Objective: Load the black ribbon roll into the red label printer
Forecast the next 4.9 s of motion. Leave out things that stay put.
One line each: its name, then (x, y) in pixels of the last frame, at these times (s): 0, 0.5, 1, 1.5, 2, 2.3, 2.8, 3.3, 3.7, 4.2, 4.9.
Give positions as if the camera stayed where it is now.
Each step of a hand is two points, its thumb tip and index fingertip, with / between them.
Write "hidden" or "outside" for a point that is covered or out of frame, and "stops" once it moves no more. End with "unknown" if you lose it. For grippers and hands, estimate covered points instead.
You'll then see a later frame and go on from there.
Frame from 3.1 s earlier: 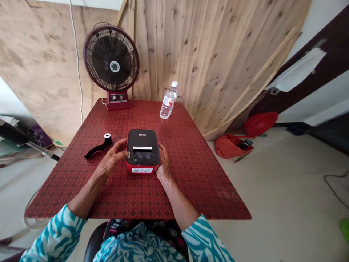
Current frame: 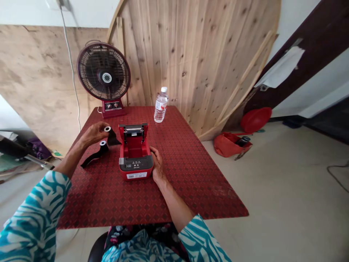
black ribbon roll with long tail: (104, 147) (104, 147) (103, 148) (106, 163) (113, 170) (115, 176) (118, 180) (133, 147) (136, 147) (136, 150) (137, 154)
left hand: (108, 134)/(109, 129) (109, 140)/(110, 135) (105, 150)/(106, 146) (105, 160)/(116, 153) (111, 165)/(120, 157) (111, 176)/(121, 159) (115, 184)/(124, 164) (132, 149)/(139, 139) (132, 146)/(141, 141) (133, 152)/(140, 150) (137, 156)/(140, 157)

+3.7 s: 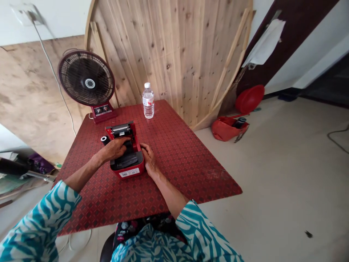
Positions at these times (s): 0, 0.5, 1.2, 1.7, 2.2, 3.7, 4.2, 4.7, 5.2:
black ribbon roll with long tail: (127, 146) (127, 149) (127, 153) (127, 151) (124, 154) hidden hidden hidden hidden
left hand: (123, 146)/(132, 141) (126, 152)/(132, 149) (128, 154)/(132, 155) (127, 159)/(130, 160) (126, 171)/(131, 167) (114, 154)/(113, 147) (114, 151)/(116, 144) (114, 158)/(116, 145) (114, 158)/(117, 145)

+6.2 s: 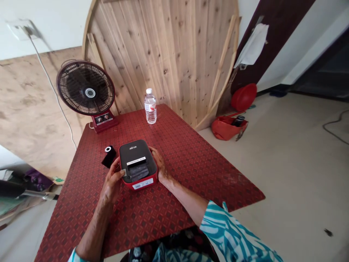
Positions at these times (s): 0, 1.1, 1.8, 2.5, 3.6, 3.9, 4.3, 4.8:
left hand: (125, 170)/(123, 156) (125, 171)/(124, 157) (129, 162)/(129, 156) (136, 159)/(140, 161) (133, 160)/(140, 158) (135, 158)/(141, 157) (137, 163)/(143, 162) (135, 162)/(141, 154)

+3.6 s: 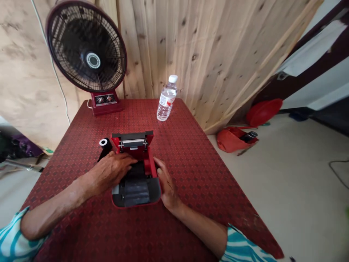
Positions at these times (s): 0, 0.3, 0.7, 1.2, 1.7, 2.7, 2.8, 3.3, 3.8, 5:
black ribbon roll with white core: (105, 146) (105, 146) (105, 146) (105, 146) (105, 146) (89, 152) (91, 170) (134, 169) (138, 174) (138, 174)
black ribbon roll with long tail: (135, 169) (136, 170) (138, 171) (136, 171) (88, 169) (98, 176) stops
left hand: (129, 167)/(138, 166) (132, 165)/(140, 164) (134, 171)/(141, 170) (131, 171)/(141, 161) (88, 170)/(83, 160) (88, 156)/(89, 148) (91, 173)/(96, 159) (134, 172)/(138, 168) (132, 188)/(134, 175) (127, 216)/(134, 202)
right hand: (159, 169)/(151, 158) (159, 170)/(151, 158) (159, 169)/(151, 158) (157, 169)/(148, 159) (156, 168)/(148, 158) (156, 169)/(148, 158) (155, 169)/(147, 158) (154, 169)/(147, 159) (155, 169)/(148, 159) (151, 169)/(147, 160)

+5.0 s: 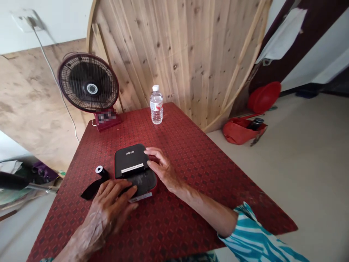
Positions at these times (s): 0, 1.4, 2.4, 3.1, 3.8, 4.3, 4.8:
black ribbon roll with white core: (138, 167) (138, 167) (138, 167) (137, 166) (108, 157) stops
black ribbon roll with long tail: (102, 173) (102, 173) (102, 173) (102, 173) (102, 173) (107, 168) (86, 175)
left hand: (133, 201)/(137, 189) (122, 180)/(118, 168) (126, 171)/(128, 168) (136, 168)/(142, 164) (110, 158)/(106, 155) (99, 167)/(99, 160) (86, 181)/(86, 170)

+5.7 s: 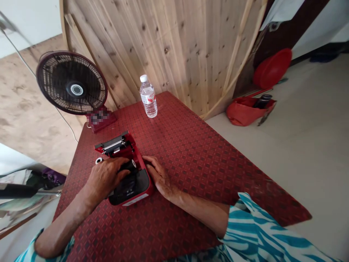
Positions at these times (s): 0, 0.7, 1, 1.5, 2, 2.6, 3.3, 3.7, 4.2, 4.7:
black ribbon roll with long tail: (128, 166) (128, 169) (127, 169) (127, 168) (124, 172) hidden hidden hidden (121, 167) (121, 167)
left hand: (126, 168)/(128, 161) (126, 167)/(131, 164) (123, 188)/(126, 176) (123, 194)/(129, 192) (126, 203)/(132, 195) (127, 208)/(131, 196) (103, 189)/(107, 177) (112, 185)/(109, 167) (113, 185)/(111, 165) (108, 181)/(110, 171)
right hand: (148, 164)/(141, 158) (148, 164)/(141, 158) (148, 164)/(141, 158) (148, 164)/(141, 158) (138, 134)/(134, 130) (138, 157)/(134, 149) (142, 156)/(137, 149) stops

